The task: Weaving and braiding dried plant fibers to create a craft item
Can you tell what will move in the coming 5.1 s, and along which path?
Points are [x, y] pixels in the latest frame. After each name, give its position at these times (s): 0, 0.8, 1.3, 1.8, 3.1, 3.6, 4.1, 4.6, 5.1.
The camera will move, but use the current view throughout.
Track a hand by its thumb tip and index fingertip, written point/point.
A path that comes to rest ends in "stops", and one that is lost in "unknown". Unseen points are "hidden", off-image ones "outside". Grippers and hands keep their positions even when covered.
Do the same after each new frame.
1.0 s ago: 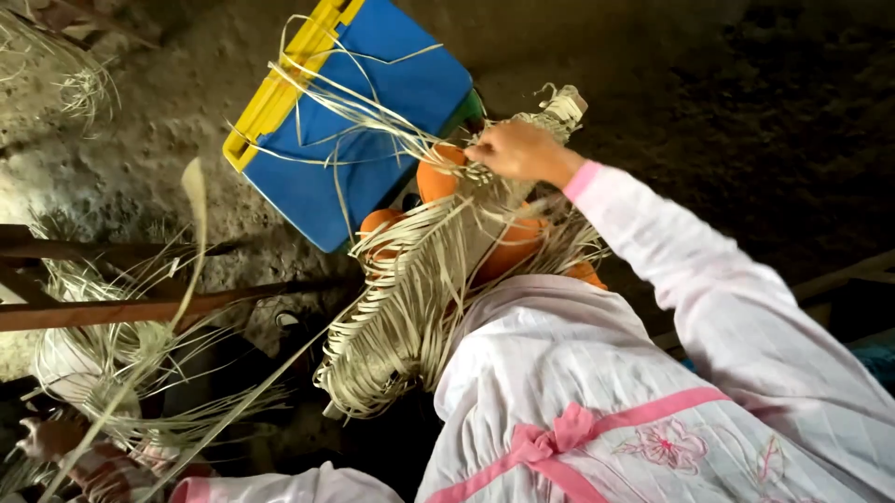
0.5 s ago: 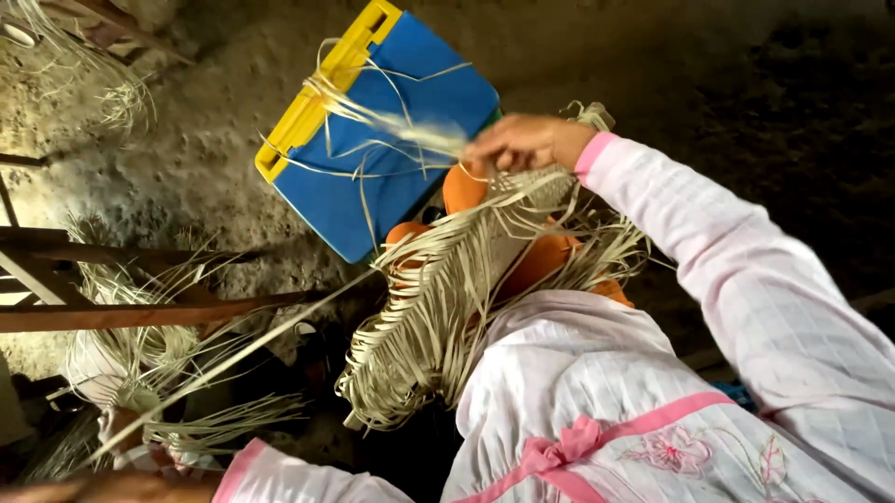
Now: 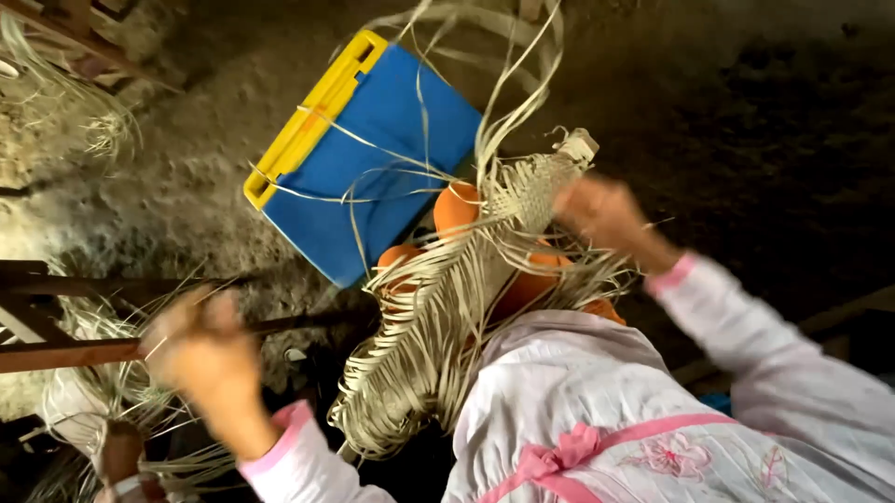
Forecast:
left hand: [232, 290]/[211, 300] [519, 212]/[513, 207] [361, 233]/[384, 220] [165, 297]/[191, 278] [462, 217]/[468, 220] [457, 219]/[464, 221] [462, 215]/[464, 225] [471, 215]/[470, 219] [472, 222]/[474, 226]
right hand: [560, 199]/[552, 205] [526, 204]/[508, 188] [512, 209]/[509, 211] [513, 211]/[511, 206] [471, 209]/[470, 207] [475, 208]/[475, 207] [471, 235]/[478, 241] [473, 235]/[491, 251] [484, 187]/[487, 198]

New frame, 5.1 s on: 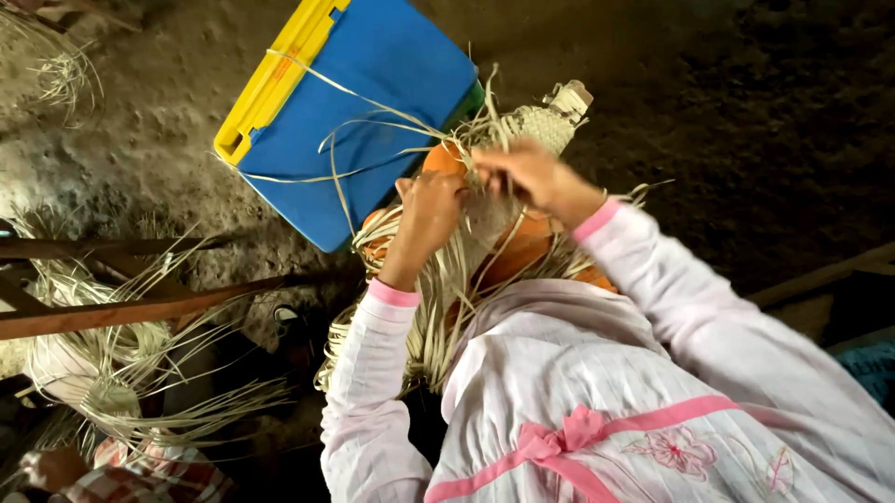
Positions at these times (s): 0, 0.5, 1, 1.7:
right hand: [478, 157]/[481, 168] [467, 180]/[471, 177] [481, 179]/[485, 172] [483, 214]/[482, 204]

